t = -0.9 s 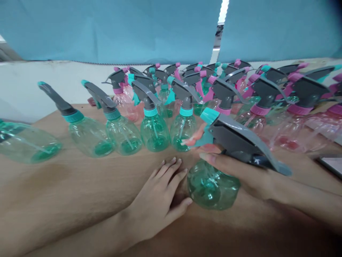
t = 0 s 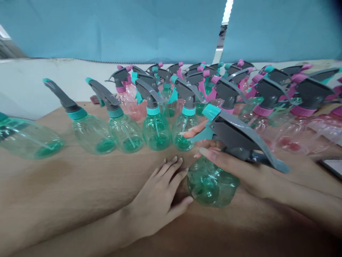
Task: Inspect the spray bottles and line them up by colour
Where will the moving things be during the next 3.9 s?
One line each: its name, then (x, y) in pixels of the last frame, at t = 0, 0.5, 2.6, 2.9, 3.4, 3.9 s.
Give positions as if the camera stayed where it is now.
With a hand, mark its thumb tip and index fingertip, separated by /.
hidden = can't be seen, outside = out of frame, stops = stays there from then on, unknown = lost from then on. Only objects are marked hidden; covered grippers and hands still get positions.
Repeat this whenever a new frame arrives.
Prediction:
right hand: (200, 151)/(188, 151) (200, 150)/(190, 161) (203, 148)/(192, 145) (200, 150)/(186, 129) stops

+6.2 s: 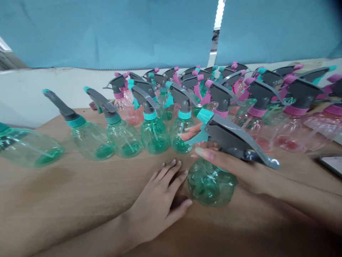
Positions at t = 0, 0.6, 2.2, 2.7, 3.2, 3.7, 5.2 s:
right hand: (198, 151)/(184, 136) (196, 152)/(183, 136) (200, 153)/(193, 150) (197, 152)/(184, 137) (197, 153)/(192, 153) (194, 154)/(179, 136) (195, 151)/(201, 154)

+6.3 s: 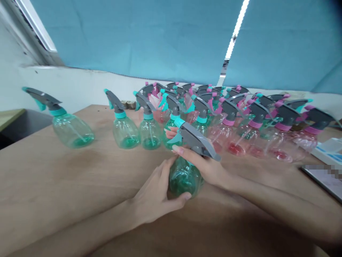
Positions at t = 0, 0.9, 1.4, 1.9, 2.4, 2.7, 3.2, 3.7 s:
green spray bottle with grey and teal trigger: (188, 166) (123, 192) (78, 163) (86, 140) (96, 133) (95, 129) stops
green spray bottle with grey and teal trigger: (124, 127) (124, 127) (124, 127) (124, 127) (123, 130) (119, 132) (129, 158) (184, 178)
left hand: (186, 192)/(181, 155) (142, 214)/(115, 167) (89, 173)/(76, 157) (93, 148)/(79, 135) (101, 140)/(89, 126) (95, 138)/(80, 121) (126, 181)/(113, 149) unknown
right hand: (174, 149)/(169, 136) (84, 177)/(93, 159) (92, 129)/(101, 122) (104, 109)/(111, 92) (112, 110)/(113, 98) (107, 108)/(106, 100) (108, 136)/(106, 117) (199, 200)/(191, 143)

